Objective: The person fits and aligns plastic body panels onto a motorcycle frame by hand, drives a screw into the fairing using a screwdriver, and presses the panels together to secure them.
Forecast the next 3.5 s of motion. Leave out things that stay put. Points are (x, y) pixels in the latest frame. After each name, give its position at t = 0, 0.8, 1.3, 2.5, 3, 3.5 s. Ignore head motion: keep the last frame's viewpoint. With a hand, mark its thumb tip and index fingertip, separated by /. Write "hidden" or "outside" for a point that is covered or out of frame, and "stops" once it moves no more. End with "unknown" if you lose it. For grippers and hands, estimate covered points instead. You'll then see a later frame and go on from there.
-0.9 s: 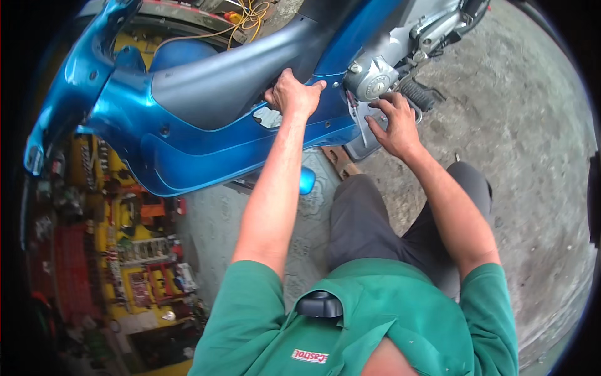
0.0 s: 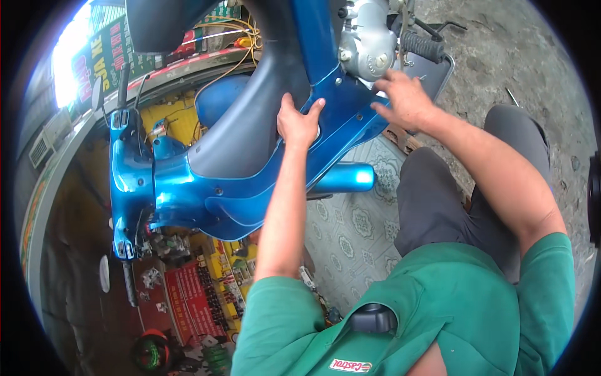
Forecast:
blue plastic leg shield fairing: (263, 193) (268, 188) (265, 190) (265, 189) (275, 181) (273, 190)
left hand: (317, 107)/(287, 98) (319, 96)/(292, 105) stops
right hand: (375, 107)/(375, 94) (323, 91)/(334, 103) (320, 88)/(330, 98) (314, 88)/(327, 98) (321, 84)/(333, 95) (318, 84)/(329, 97)

